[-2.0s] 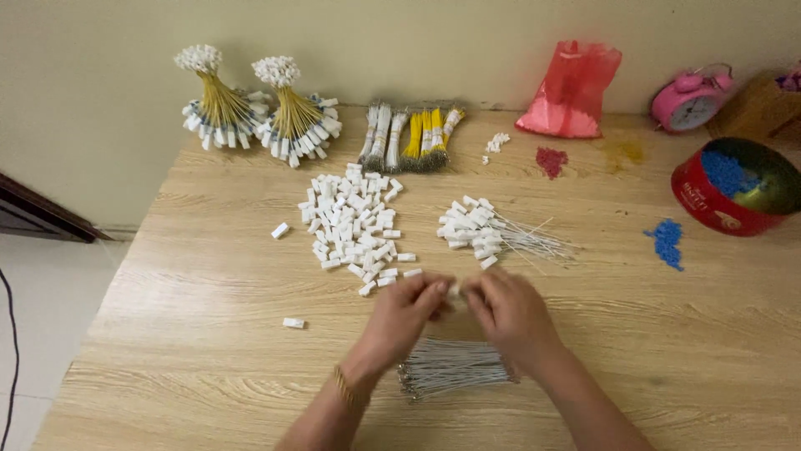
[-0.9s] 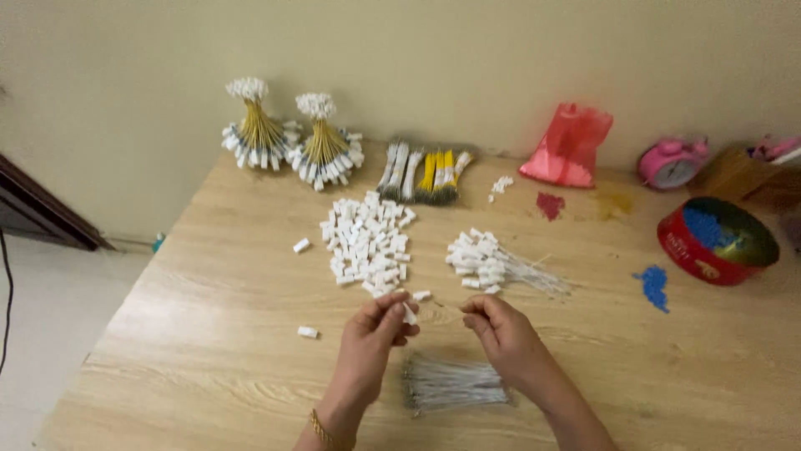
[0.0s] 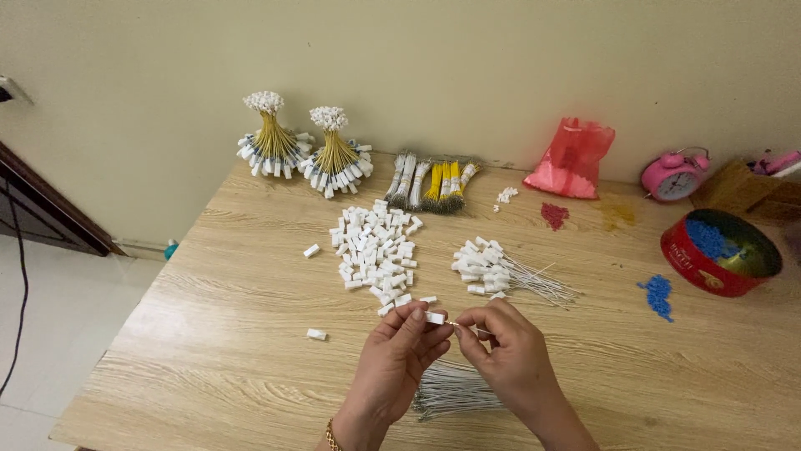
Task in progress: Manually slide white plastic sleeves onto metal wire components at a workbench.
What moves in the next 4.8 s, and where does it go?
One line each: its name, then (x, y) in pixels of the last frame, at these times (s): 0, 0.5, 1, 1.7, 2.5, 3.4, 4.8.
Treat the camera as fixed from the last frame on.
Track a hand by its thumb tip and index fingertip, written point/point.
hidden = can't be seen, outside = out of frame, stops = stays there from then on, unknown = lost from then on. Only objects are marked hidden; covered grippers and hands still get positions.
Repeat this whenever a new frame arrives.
white plastic sleeve: (434, 318) (440, 318) (452, 302) (475, 288) hidden hidden hidden
white plastic sleeve: (428, 299) (428, 299) hidden hidden (441, 323) (441, 326) (444, 332)
thin metal-tipped wire: (471, 328) (468, 323) (477, 307) hidden hidden hidden hidden
left hand: (414, 312)/(425, 307) (420, 313)/(430, 310) (438, 294)/(443, 291) (425, 289)/(425, 283) (431, 319)/(437, 316) (433, 318)/(437, 327) (434, 325)/(438, 324)
right hand: (458, 334)/(462, 326) (458, 329)/(459, 319) (464, 306)/(467, 301) (435, 365)/(444, 360) (458, 323)/(458, 322) (456, 322)/(453, 321) (464, 333)/(461, 336)

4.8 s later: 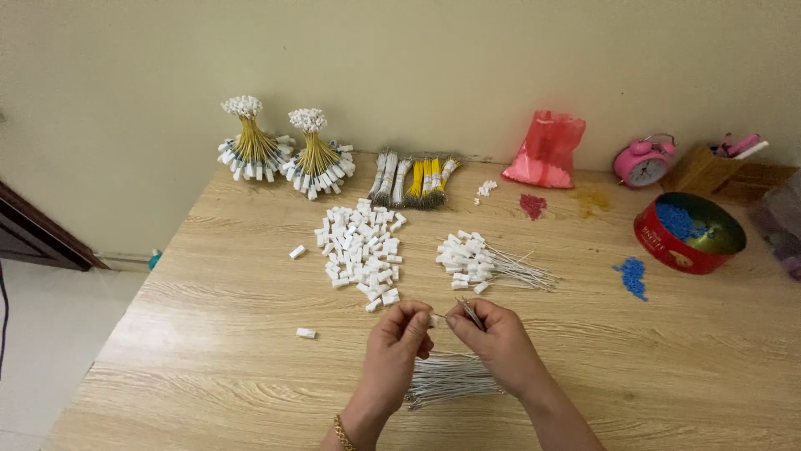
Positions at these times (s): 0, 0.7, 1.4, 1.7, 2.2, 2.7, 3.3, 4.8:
white plastic sleeve: (433, 321) (428, 317) (441, 286) stops
white plastic sleeve: (305, 332) (305, 332) (342, 320) (359, 314) (389, 304) hidden hidden (411, 318)
small bunch of wires: (472, 314) (460, 321) (468, 287) (465, 296) (461, 312) (461, 315) (458, 317) (450, 319)
left hand: (424, 315)/(428, 314) (410, 310)/(417, 314) (356, 306)/(354, 291) (306, 328)/(309, 311) (387, 306)/(393, 290) (417, 314)/(423, 315) (416, 313)/(424, 315) (393, 300)/(403, 317)
right hand: (453, 321)/(450, 324) (443, 324)/(445, 318) (463, 293)/(459, 293) (478, 281)/(475, 275) (438, 316)/(436, 316) (437, 319)/(434, 322) (437, 323)/(432, 317) (436, 326)/(440, 321)

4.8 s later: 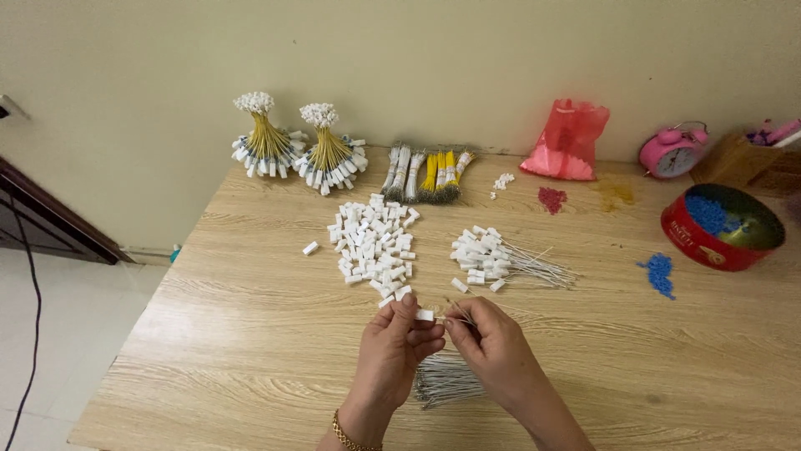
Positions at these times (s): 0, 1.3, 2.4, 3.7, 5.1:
white plastic sleeve: (424, 314) (455, 289) stops
white plastic sleeve: (310, 248) hidden (429, 302) (442, 297) (460, 302)
small bunch of wires: (464, 316) (482, 290) (474, 309) hidden (470, 327)
left hand: (406, 296)/(416, 314) (353, 258)/(356, 256) (413, 295)/(424, 287) (411, 300)/(413, 286) (418, 315)/(425, 309)
right hand: (450, 323)/(454, 317) (474, 294)/(472, 293) (458, 310)/(459, 309) (462, 299)/(459, 305) (456, 330)/(456, 322)

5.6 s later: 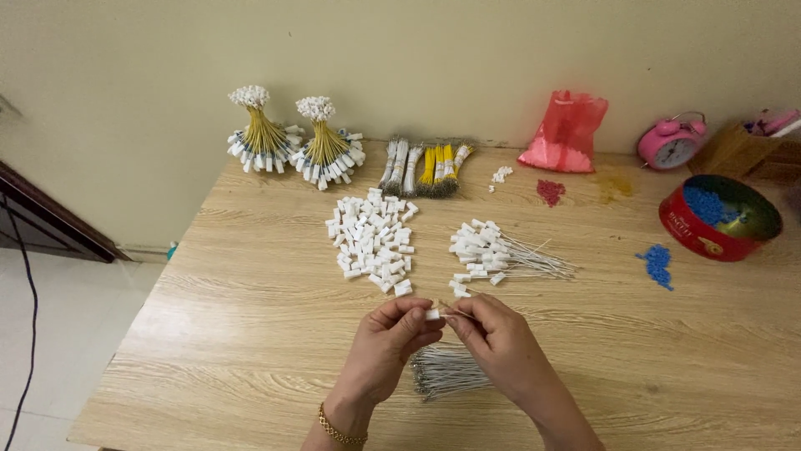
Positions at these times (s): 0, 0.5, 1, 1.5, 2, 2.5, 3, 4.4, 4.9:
white plastic sleeve: hidden hidden hidden hidden (401, 293) (420, 300) (429, 309) (434, 299) hidden
small bunch of wires: (461, 313) (465, 321) (467, 316) (472, 306) (477, 295) (469, 310) (457, 318) (468, 306) hidden
left hand: (417, 311)/(428, 306) (429, 313)/(438, 311) (435, 314)/(444, 314) (403, 296)/(395, 284) (402, 298)/(397, 286) (419, 303)/(424, 290) (421, 304)/(424, 298) (442, 297)/(437, 294) (398, 288)/(397, 276)
right hand: (451, 320)/(452, 316) (456, 325)/(454, 323) (458, 321)/(459, 321) (484, 282)/(482, 278) (477, 301)/(473, 293) (456, 313)/(455, 305) (452, 325)/(453, 314) (456, 307)/(459, 302) (476, 288)/(477, 282)

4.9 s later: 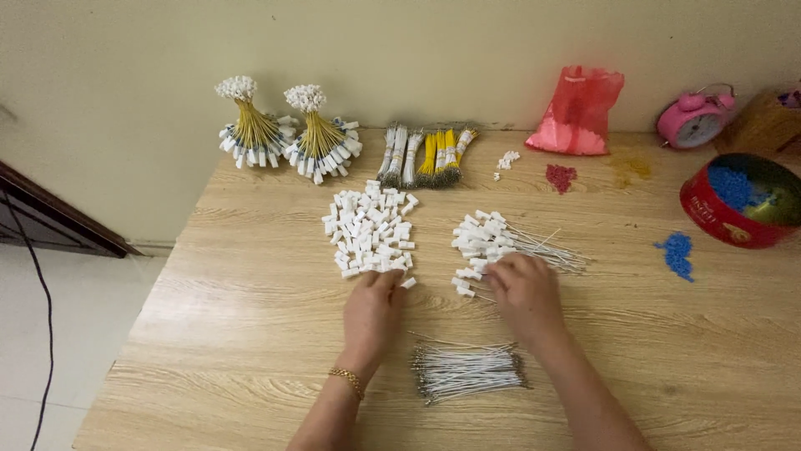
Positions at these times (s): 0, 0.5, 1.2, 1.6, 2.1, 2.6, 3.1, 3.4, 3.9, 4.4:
white plastic sleeve: (408, 283) (403, 284) (417, 296) (421, 299) (422, 298) (423, 298) (425, 296) (424, 298) (427, 306) (433, 292)
left hand: (399, 285)/(398, 271) (406, 289)/(399, 283) (407, 290)/(409, 274) (409, 294)/(417, 278) (411, 295)/(419, 279) (415, 293)/(420, 280) (414, 295)/(420, 281) (413, 295)/(420, 284) (416, 299)/(424, 291) (418, 292)/(424, 278)
right hand: (482, 283)/(483, 276) (436, 345)/(449, 343) (452, 303)/(451, 296) (451, 304)/(455, 303) (449, 302)/(454, 303) (448, 305)/(453, 303) (447, 306)/(449, 299) (451, 310)/(455, 302) (448, 319)/(455, 313) (456, 297)/(461, 296)

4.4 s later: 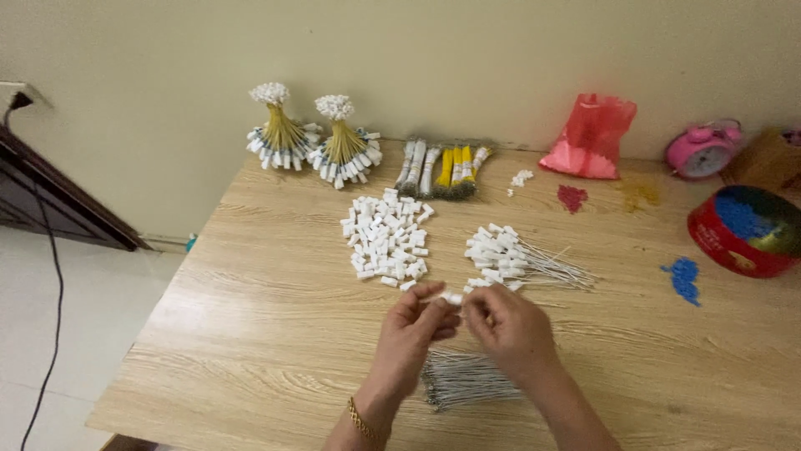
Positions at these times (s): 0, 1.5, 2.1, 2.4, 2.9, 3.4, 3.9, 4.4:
white plastic sleeve: hidden (425, 301) (434, 300) (438, 300) (447, 299) (453, 304) (465, 304) hidden
bunch of metal-tipped wires: hidden (473, 306) (482, 307) (481, 298) (490, 312) (487, 312) (487, 310) (522, 272)
left hand: (435, 300)/(440, 287) (430, 305)/(432, 293) (451, 305)/(458, 311) (447, 303)/(455, 309) (431, 296)/(439, 287) (440, 302)/(445, 294) (451, 301)/(456, 297) (410, 284)/(405, 276)
right hand: (470, 307)/(474, 306) (467, 314)/(466, 316) (463, 315)/(461, 317) (472, 305)/(466, 318) (470, 317)/(472, 312) (470, 315)/(471, 313) (475, 312)/(471, 305) (513, 278)/(516, 267)

